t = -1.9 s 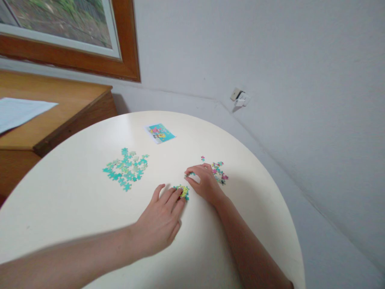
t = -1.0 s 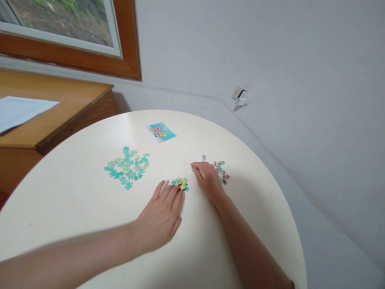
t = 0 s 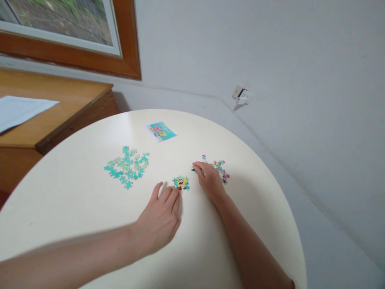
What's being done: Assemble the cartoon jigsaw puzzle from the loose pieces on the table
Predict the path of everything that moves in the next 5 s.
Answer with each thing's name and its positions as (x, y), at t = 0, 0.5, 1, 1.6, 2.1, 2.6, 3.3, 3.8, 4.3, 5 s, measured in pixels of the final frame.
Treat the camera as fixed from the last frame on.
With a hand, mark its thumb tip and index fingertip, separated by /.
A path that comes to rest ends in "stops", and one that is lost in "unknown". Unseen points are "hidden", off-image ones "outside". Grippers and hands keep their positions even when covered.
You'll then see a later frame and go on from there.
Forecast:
puzzle piece with black shoe: (194, 169) (193, 169) (193, 168) (191, 170) (182, 187) stops
right hand: (196, 167)/(190, 166) (195, 167)/(190, 167) (195, 167)/(190, 167) (194, 169)/(190, 170) (184, 182)/(181, 185) (180, 183)/(180, 185) (181, 182)/(182, 184) (181, 182)/(183, 184) (189, 173)/(190, 176) (191, 171)/(192, 174)

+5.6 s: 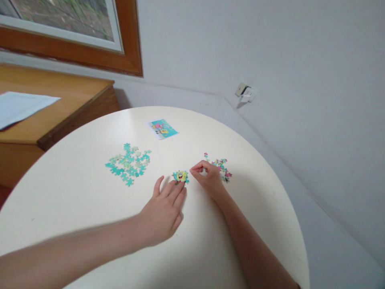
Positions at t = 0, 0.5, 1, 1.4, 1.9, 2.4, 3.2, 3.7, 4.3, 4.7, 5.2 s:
right hand: (192, 169)/(193, 172) (193, 170)/(192, 173) (192, 170)/(192, 173) (192, 170)/(192, 173) (193, 170)/(193, 172) (206, 162)/(206, 163) stops

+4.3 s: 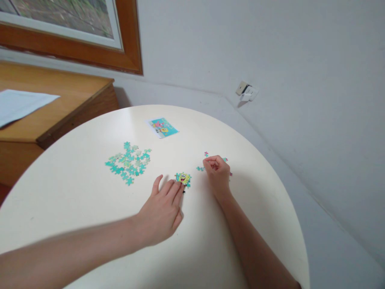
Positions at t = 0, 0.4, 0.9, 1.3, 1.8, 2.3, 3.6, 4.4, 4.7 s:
left hand: (182, 207)/(185, 186) (182, 207)/(186, 188) (181, 207)/(186, 190) (181, 207)/(186, 190) (193, 239)/(187, 243) (195, 245)/(187, 249) (183, 212)/(185, 206) (182, 210)/(185, 194) (181, 210)/(184, 192)
right hand: (205, 161)/(205, 162) (204, 161)/(205, 162) (204, 161)/(205, 162) (207, 160)/(207, 161) (214, 159)/(213, 161) (213, 159)/(213, 160) (212, 159)/(212, 161) (230, 161)/(228, 158) (236, 163)/(231, 161)

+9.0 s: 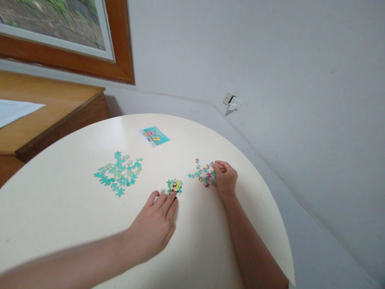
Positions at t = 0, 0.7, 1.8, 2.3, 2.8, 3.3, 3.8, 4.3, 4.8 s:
teal and pink puzzle piece: hidden (213, 164) (212, 165) (190, 169) (172, 183) (171, 184) (171, 184) (169, 187) (168, 187)
left hand: (175, 218)/(177, 202) (175, 219)/(182, 204) (176, 219)/(181, 203) (166, 179)/(168, 177) (170, 182)/(172, 175) (170, 184)/(174, 182) (167, 185)/(173, 183) (165, 188)/(174, 187) (164, 187)/(173, 186)
right hand: (213, 164)/(214, 163) (215, 164)/(214, 160) (212, 163)/(213, 162) (189, 170)/(191, 170) (173, 186)/(175, 189) (172, 188)/(174, 189) (177, 184)/(175, 185) (179, 183)/(176, 185) (177, 186)/(173, 184)

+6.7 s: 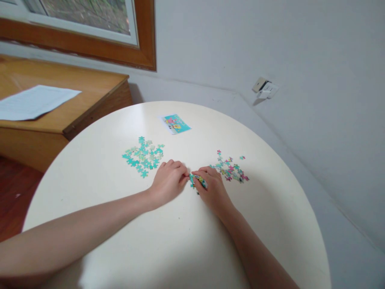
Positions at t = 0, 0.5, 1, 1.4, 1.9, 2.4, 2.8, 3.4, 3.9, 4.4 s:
teal and pink puzzle piece: (188, 175) (189, 178) hidden hidden hidden hidden hidden hidden (193, 179) (195, 181)
left hand: (186, 176)/(186, 178) (184, 176)/(189, 177) (184, 177)/(186, 184) (183, 179)/(187, 184) (182, 179)/(190, 184) (182, 179)/(189, 183) (183, 179)/(190, 184) (184, 181)/(189, 187) (190, 182)/(189, 190) (192, 184)/(191, 191)
right hand: (195, 178)/(191, 174) (199, 175)/(193, 173) (199, 175)/(194, 173) (200, 175)/(194, 173) (199, 175)/(194, 173) (199, 175)/(194, 174) (199, 175)/(194, 174) (200, 174)/(194, 173) (203, 172)/(196, 173) (241, 163)/(234, 162)

